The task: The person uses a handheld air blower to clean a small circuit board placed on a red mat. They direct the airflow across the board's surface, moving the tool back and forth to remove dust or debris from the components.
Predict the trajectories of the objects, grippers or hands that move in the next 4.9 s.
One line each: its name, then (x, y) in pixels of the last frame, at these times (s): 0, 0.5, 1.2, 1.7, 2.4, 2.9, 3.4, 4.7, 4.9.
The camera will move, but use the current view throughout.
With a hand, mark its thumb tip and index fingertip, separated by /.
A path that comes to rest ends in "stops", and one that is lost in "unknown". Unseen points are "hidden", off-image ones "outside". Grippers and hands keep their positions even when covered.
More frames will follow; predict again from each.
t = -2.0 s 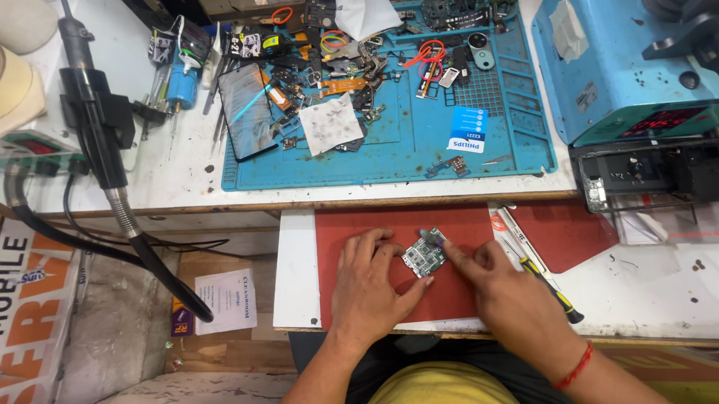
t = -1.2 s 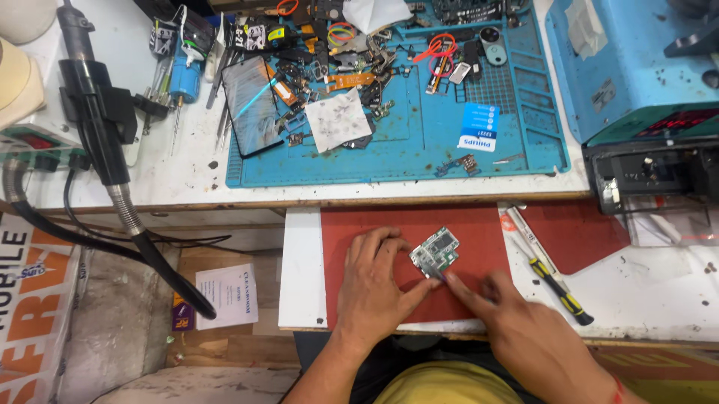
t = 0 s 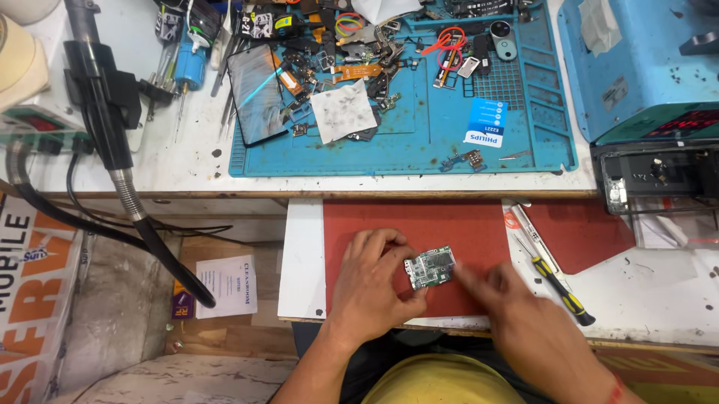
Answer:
small green circuit board: (430, 268) (433, 264) (427, 265) (425, 275) (425, 275) (425, 275) (425, 275) (413, 270) (415, 273)
black hot air blower handpiece: (101, 107) (101, 107) (101, 107) (101, 107) (242, 219) (378, 298) (320, 290) (333, 298) (331, 297)
purple and teal toothbrush: (455, 269) (453, 251) (437, 247) (521, 241) (517, 267) stops
left hand: (423, 291)/(413, 255) (421, 288)/(411, 253) (423, 289)/(407, 250) (343, 235)/(309, 209) (259, 217)/(250, 194) (419, 376)/(380, 306) (352, 280)/(352, 266) (365, 287)/(363, 265) (364, 286)/(363, 266)
right hand: (499, 311)/(456, 256) (508, 301)/(471, 250) (490, 283)/(449, 242) (541, 259)/(541, 236) (503, 294)/(550, 262) (405, 323)/(415, 280) (447, 284)/(448, 241) (447, 270)/(430, 236) (450, 271)/(420, 239)

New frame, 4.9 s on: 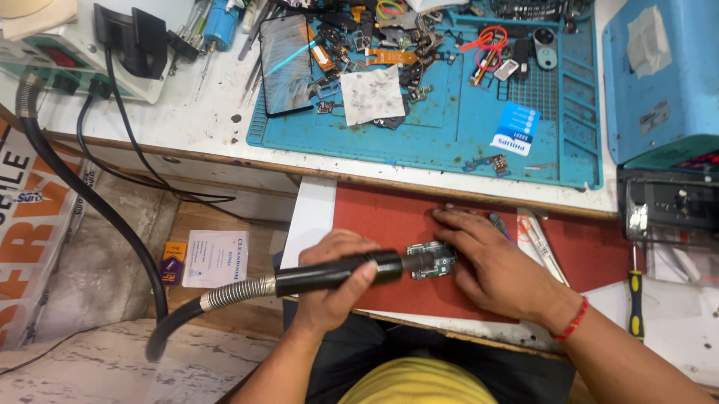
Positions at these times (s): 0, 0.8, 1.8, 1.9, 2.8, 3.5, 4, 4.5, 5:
small green circuit board: (430, 259) (430, 267) (427, 266) (424, 267) (412, 246) (420, 246) (423, 242) (427, 246) (436, 248)
black hot air blower handpiece: (339, 274) (333, 277) (329, 274) (333, 277) (316, 269) (331, 269) (342, 276) (332, 274) (322, 266)
left hand: (374, 267)/(374, 248) (369, 264)/(366, 250) (361, 258)/(358, 245) (364, 264)/(361, 251) (361, 254)/(356, 243) (371, 258)/(368, 243) (373, 265)/(373, 250) (363, 256)/(362, 244) (358, 254)/(356, 240)
right hand: (459, 268)/(434, 231) (453, 265)/(440, 235) (451, 261)/(441, 231) (450, 264)/(440, 234) (444, 250)/(434, 221) (452, 255)/(442, 226) (453, 255)/(445, 225) (450, 270)/(433, 225) (457, 264)/(450, 228)

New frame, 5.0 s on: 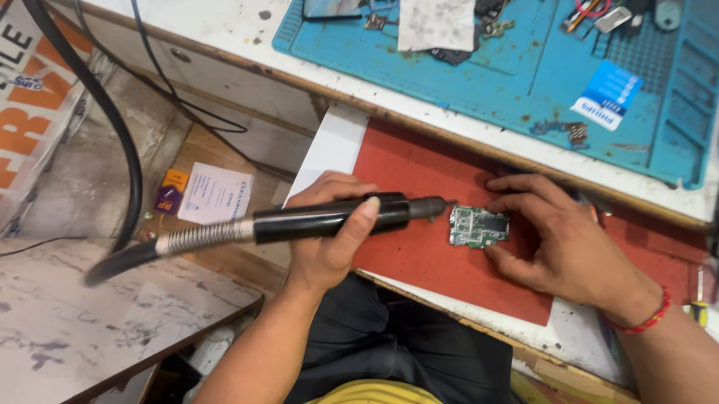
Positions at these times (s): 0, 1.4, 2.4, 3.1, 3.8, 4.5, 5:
small green circuit board: (479, 227) (457, 226) (456, 229) (454, 228) (455, 229) (455, 228) (463, 223)
black hot air blower handpiece: (334, 219) (354, 233) (341, 226) (333, 220) (334, 220) (341, 218) (335, 219)
left hand: (380, 214)/(380, 199) (398, 228)/(392, 202) (388, 217)/(383, 198) (378, 209)/(378, 193) (378, 207)/(378, 194) (388, 214)/(386, 193) (383, 221)/(381, 202)
right hand: (490, 254)/(492, 210) (488, 236)/(482, 194) (487, 239)/(476, 200) (482, 237)/(473, 196) (485, 237)/(475, 198) (483, 238)/(474, 196) (489, 241)/(488, 203)

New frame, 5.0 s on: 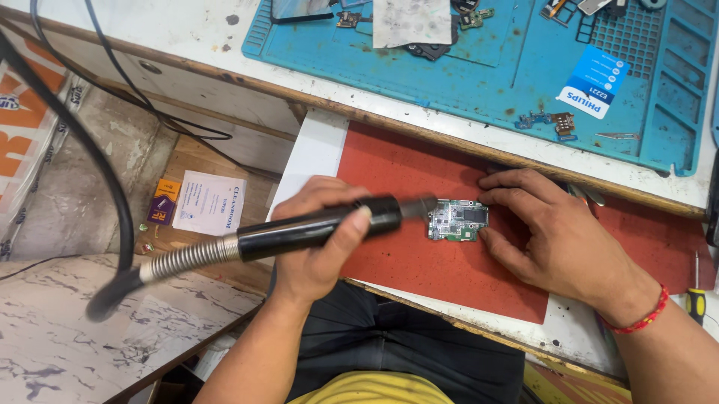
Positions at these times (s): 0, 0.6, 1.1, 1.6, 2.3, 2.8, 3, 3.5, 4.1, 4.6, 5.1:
small green circuit board: (457, 220) (462, 228) (468, 228) (469, 230) (471, 232) (468, 233) (471, 230) (466, 232) (455, 219) stops
black hot air blower handpiece: (321, 228) (320, 237) (321, 241) (330, 256) (329, 253) (325, 249) (332, 256) (326, 241) (318, 238) (321, 227) (315, 224)
left hand: (371, 227)/(369, 205) (366, 227)/(366, 205) (367, 238)/(369, 221) (371, 248)/(373, 228) (365, 240)/(369, 222) (364, 237)/(365, 219) (369, 242)/(368, 227) (369, 232)/(369, 213) (363, 224)/(364, 207) (364, 217)/(364, 199) (368, 213)/(367, 198)
right hand: (485, 237)/(482, 198) (488, 254)/(472, 204) (493, 253)/(475, 205) (493, 257)/(478, 210) (495, 257)/(477, 211) (493, 257)/(476, 210) (490, 257)/(477, 209) (492, 251)/(478, 203) (485, 238)/(473, 192) (482, 236)/(477, 189) (483, 231)/(473, 185)

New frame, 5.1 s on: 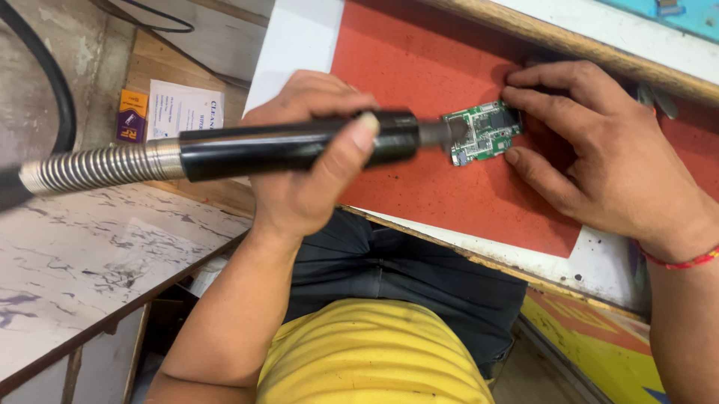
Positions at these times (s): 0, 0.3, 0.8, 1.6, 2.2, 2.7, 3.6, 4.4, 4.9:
small green circuit board: (482, 132) (478, 130) (475, 131) (468, 140) (468, 136) (470, 139) (485, 147) (497, 145) (496, 137)
black hot air blower handpiece: (301, 146) (289, 136) (307, 147) (321, 146) (339, 167) (327, 142) (316, 155) (317, 152) (310, 148)
left hand: (371, 128)/(369, 111) (363, 128)/(361, 112) (374, 138)/(370, 110) (384, 137)/(375, 101) (398, 160)/(391, 119) (395, 151)/(388, 111) (377, 152)/(374, 129) (380, 152)/(376, 123) (377, 149)/(371, 113)
right hand: (514, 153)/(507, 91) (515, 148)/(504, 91) (514, 140)/(498, 90) (507, 152)/(497, 97) (509, 149)/(500, 95) (511, 150)/(502, 98) (512, 178)/(492, 114) (525, 175)/(489, 116) (516, 169)/(493, 102)

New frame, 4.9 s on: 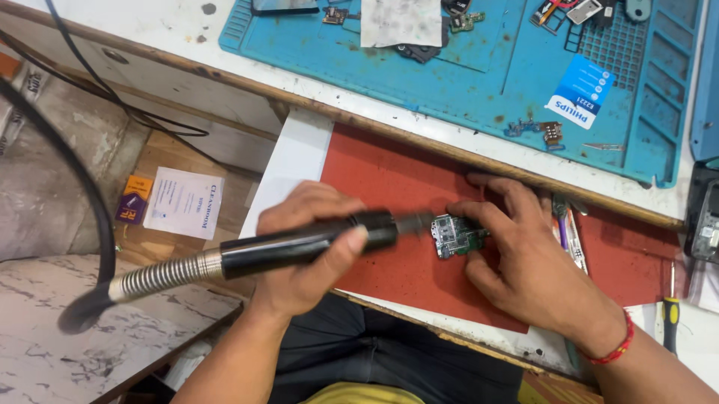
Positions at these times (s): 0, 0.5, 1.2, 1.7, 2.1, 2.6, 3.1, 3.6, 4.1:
small green circuit board: (458, 235) (455, 236) (454, 236) (453, 239) (449, 233) (448, 235) (446, 232) (442, 226) (433, 235)
black hot air blower handpiece: (310, 245) (317, 264) (316, 267) (308, 263) (311, 266) (305, 258) (300, 244) (303, 245) (315, 257)
left hand: (363, 248)/(359, 219) (368, 257)/(366, 227) (365, 257)/(360, 230) (361, 252)/(356, 222) (360, 258)/(359, 233) (358, 247)/(354, 221) (354, 244)/(350, 217) (358, 248)/(356, 220) (366, 252)/(365, 220)
right hand: (476, 261)/(454, 208) (477, 263)/(459, 207) (481, 258)/(456, 207) (480, 262)/(456, 211) (477, 256)/(454, 207) (479, 257)/(451, 208) (468, 257)/(452, 206) (459, 254)/(449, 202) (466, 246)/(452, 208)

